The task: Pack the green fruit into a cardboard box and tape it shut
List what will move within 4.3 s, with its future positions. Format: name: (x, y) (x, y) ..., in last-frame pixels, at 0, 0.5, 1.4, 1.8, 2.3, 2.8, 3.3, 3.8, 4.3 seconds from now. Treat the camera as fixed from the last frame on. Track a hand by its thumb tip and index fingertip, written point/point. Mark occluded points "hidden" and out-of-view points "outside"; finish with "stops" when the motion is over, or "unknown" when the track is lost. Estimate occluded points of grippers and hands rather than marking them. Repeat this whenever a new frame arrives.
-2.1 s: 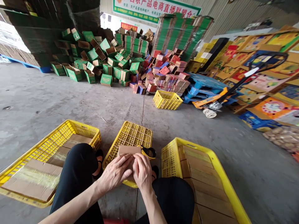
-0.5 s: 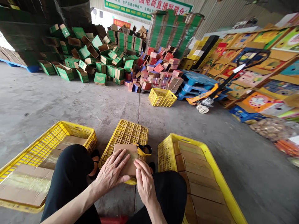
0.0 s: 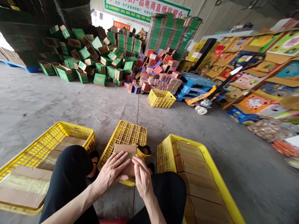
small taped brown cardboard box: (125, 159) (125, 160) (113, 160) (124, 163) stops
left hand: (128, 179)/(131, 159) (124, 174)/(128, 159) (104, 158)/(106, 146) (102, 157)/(106, 149) (112, 166)/(108, 153) (120, 174)/(115, 158) (126, 169)/(125, 158) (133, 170)/(136, 162) unknown
right hand: (137, 165)/(130, 158) (134, 163)/(134, 151) (128, 165)/(126, 158) (138, 168)/(141, 161) (133, 168)/(143, 160) (132, 170)/(141, 162) (132, 170)/(141, 162) (136, 172)/(141, 162) (134, 170)/(140, 162)

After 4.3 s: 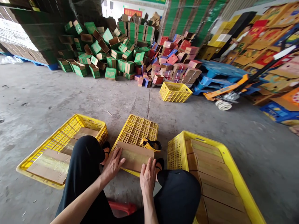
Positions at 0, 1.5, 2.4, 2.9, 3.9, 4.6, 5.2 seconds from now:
right hand: (144, 165)/(150, 157) (150, 163)/(150, 157) (150, 177)/(149, 166) (150, 177)/(148, 166) (142, 171)/(141, 162) (123, 155)/(117, 148) (137, 165)/(131, 153)

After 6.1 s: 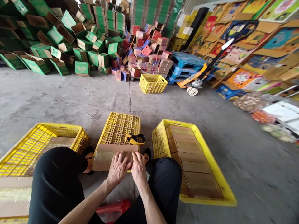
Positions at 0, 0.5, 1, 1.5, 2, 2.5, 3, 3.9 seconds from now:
left hand: (128, 162)/(129, 154) (129, 163)/(129, 153) (110, 165)/(107, 153) (114, 161)/(114, 152) (116, 160)/(118, 151) (115, 160)/(117, 152) (104, 159)/(102, 148) (94, 151)/(100, 146)
right hand: (136, 161)/(131, 151) (135, 166)/(130, 155) (133, 167)/(131, 158) (124, 161)/(122, 155) (122, 160)/(119, 151) (122, 163)/(118, 154) (126, 161)/(131, 151) (97, 164)/(95, 151)

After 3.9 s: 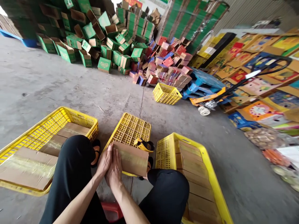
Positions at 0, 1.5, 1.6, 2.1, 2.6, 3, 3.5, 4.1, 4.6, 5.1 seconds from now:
small taped brown cardboard box: (129, 159) (132, 161) (137, 162) (136, 157) (137, 155) (136, 155) stops
left hand: (110, 148)/(114, 145) (116, 154)/(113, 147) (118, 154)/(117, 149) (119, 153)/(123, 147) (121, 166)/(125, 154) (126, 161)/(133, 153) (127, 160)/(131, 152) (130, 159)/(134, 151) (136, 164)/(136, 149) (131, 180)/(134, 163)
right hand: (109, 162)/(110, 148) (149, 168)/(154, 157) (147, 169)/(155, 157) (121, 164)/(127, 151) (130, 166)/(127, 159) (135, 162)/(132, 158) (137, 159)/(133, 154) (142, 151)/(138, 146) (143, 153)/(138, 148) (143, 153)/(138, 149)

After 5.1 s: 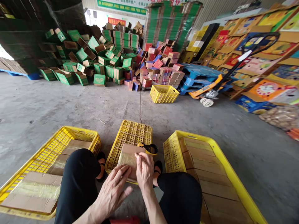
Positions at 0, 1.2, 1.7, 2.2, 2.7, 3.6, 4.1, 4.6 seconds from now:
left hand: (131, 187)/(132, 169) (131, 178)/(130, 163) (124, 174)/(126, 159) (126, 174)/(126, 163) (123, 172)/(123, 163) (121, 174)/(123, 166) (138, 171)/(140, 159) (137, 167)/(140, 158)
right hand: (139, 156)/(134, 154) (141, 157)/(136, 160) (127, 174)/(132, 155) (130, 173)/(129, 158) (126, 165)/(121, 158) (132, 178)/(127, 164) (139, 174)/(138, 162) (146, 162)/(141, 156)

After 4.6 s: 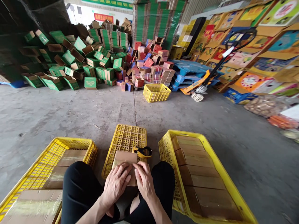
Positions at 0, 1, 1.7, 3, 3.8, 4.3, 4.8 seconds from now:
left hand: (129, 174)/(132, 165) (122, 177)/(123, 163) (121, 182)/(114, 161) (121, 180)/(119, 164) (121, 177)/(111, 160) (115, 180)/(112, 164) (121, 181)/(122, 168)
right hand: (137, 169)/(132, 163) (134, 158)/(135, 151) (138, 172)/(135, 161) (127, 173)/(125, 161) (118, 170)/(110, 162) (115, 174)/(110, 167) (134, 173)/(128, 164)

